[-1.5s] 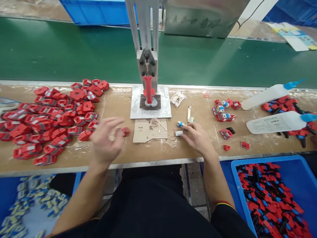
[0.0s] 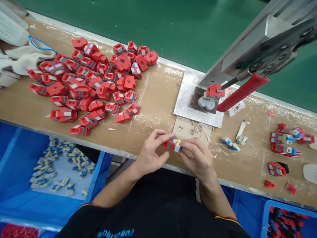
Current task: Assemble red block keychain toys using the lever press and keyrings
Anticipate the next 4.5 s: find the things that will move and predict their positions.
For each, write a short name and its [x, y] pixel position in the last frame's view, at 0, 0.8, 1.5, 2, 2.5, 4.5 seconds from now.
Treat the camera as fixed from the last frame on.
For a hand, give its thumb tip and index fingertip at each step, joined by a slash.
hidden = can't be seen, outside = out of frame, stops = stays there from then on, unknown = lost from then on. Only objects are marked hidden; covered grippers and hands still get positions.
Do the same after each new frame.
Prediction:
red block toy body: [169, 143] [189, 164] [195, 164] [198, 122] [198, 102] [211, 89]
small grey, yellow and blue block: [177, 146] [192, 176] [198, 175] [194, 132] hidden hidden
red-handled press lever: [242, 93] [242, 93] [242, 93] [242, 93] hidden outside
left hand: [167, 149]/[177, 135] [190, 183]/[186, 155] [196, 181]/[197, 156] [193, 139]/[205, 121] [193, 114]/[198, 105] [208, 96]/[216, 82]
right hand: [180, 146]/[176, 146] [213, 158]/[185, 157] [213, 154]/[192, 159] [267, 138]/[240, 119] unknown

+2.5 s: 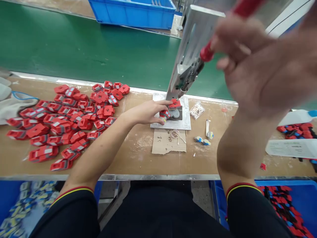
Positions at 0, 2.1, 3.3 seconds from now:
red block toy body: [165, 114] [171, 101] [170, 107]
red-handled press lever: [232, 24] [237, 22] [194, 112]
left hand: [164, 124]/[166, 117] [172, 109]/[174, 98] [172, 111]/[175, 101]

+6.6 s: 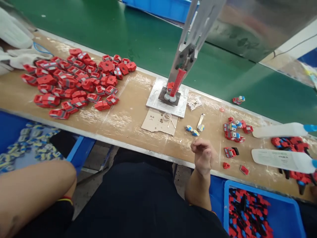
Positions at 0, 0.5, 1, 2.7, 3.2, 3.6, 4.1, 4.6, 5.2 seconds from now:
black smartphone: [63, 143] [63, 143] [63, 143] [25, 168] [23, 92] [17, 89] stops
right hand: [208, 149]/[191, 146] [182, 140]/[171, 144] [103, 186]/[113, 187] outside/[24, 166] [14, 87]/[25, 89] [23, 152]/[36, 150] [86, 144]/[90, 136] [82, 145]/[87, 141] [53, 135]/[57, 126]

